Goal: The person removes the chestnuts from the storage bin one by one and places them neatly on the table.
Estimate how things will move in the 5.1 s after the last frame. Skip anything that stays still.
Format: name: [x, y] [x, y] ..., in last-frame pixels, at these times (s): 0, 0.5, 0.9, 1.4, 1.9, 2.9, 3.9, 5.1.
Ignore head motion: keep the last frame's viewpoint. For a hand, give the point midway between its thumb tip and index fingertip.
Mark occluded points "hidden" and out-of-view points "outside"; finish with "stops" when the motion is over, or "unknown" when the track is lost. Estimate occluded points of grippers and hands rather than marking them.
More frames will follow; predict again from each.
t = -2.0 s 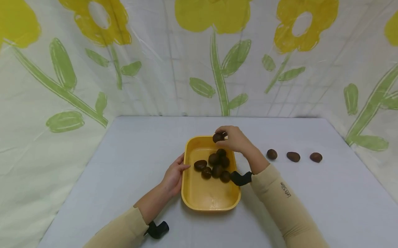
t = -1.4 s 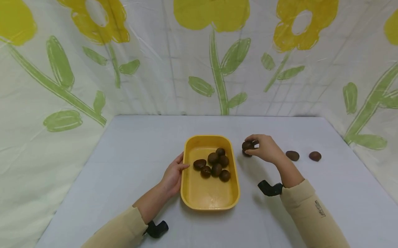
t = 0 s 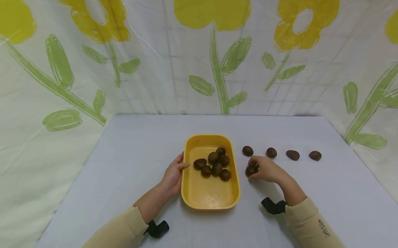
brown chestnut: [200, 164] [200, 164] [200, 164] [200, 164] [200, 164] [195, 157] [218, 149] [267, 158]
right hand: [247, 172] [245, 154] [227, 145] [204, 147] [193, 154] [190, 160] [211, 150] [259, 158]

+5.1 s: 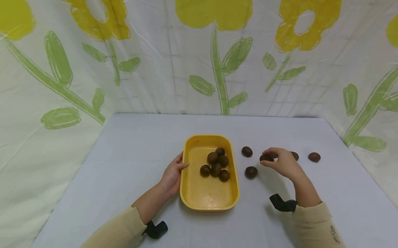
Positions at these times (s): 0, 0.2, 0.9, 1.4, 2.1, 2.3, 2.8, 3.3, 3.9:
brown chestnut: [267, 159] [273, 162] [278, 173] stops
right hand: [259, 159] [264, 161] [271, 174] [269, 174] [270, 172] [272, 171] [267, 163] [245, 146] [212, 150]

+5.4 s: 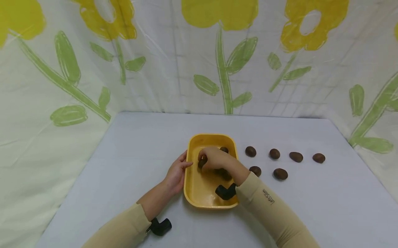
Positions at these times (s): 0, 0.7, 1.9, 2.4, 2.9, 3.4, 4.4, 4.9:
brown chestnut: [203, 161] [210, 153] [272, 155] [296, 163] [311, 169] [305, 172] stops
right hand: [198, 166] [205, 155] [267, 155] [292, 163] [305, 170] [299, 173] [300, 162] [280, 150]

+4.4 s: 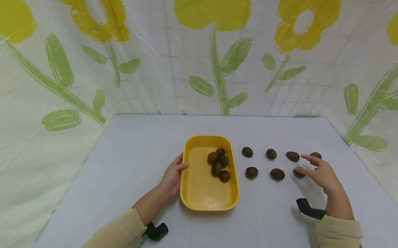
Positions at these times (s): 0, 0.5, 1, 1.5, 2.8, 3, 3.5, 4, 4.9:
brown chestnut: [213, 158] [213, 158] [213, 158] [213, 158] [194, 165] [193, 165] [194, 162] [205, 157] [237, 151]
right hand: [296, 161] [276, 151] [245, 143] [226, 144] [190, 167] [189, 169] [189, 166] [198, 160] [231, 153]

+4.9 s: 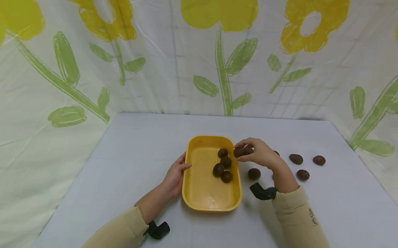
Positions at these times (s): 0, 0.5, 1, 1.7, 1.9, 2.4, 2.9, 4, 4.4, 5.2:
brown chestnut: [239, 152] [277, 158] [305, 165] [332, 174] [336, 175] [330, 177] stops
right hand: [234, 154] [269, 158] [300, 163] [329, 172] [333, 174] [326, 175] [326, 175] [328, 168] [314, 152] [243, 136]

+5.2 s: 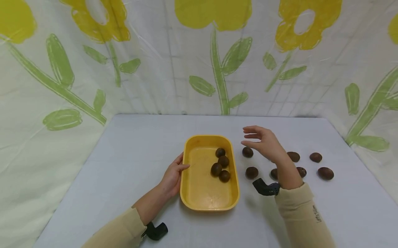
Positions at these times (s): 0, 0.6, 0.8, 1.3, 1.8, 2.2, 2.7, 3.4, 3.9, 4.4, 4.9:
brown chestnut: [216, 169] [216, 169] [216, 169] [205, 168] [200, 168] [205, 162] [222, 159] [247, 167] [251, 185] [253, 193] [256, 197]
right hand: [240, 136] [213, 153] [211, 160] [200, 172] [194, 171] [198, 165] [215, 161] [240, 169] [244, 187] [246, 195] [250, 199]

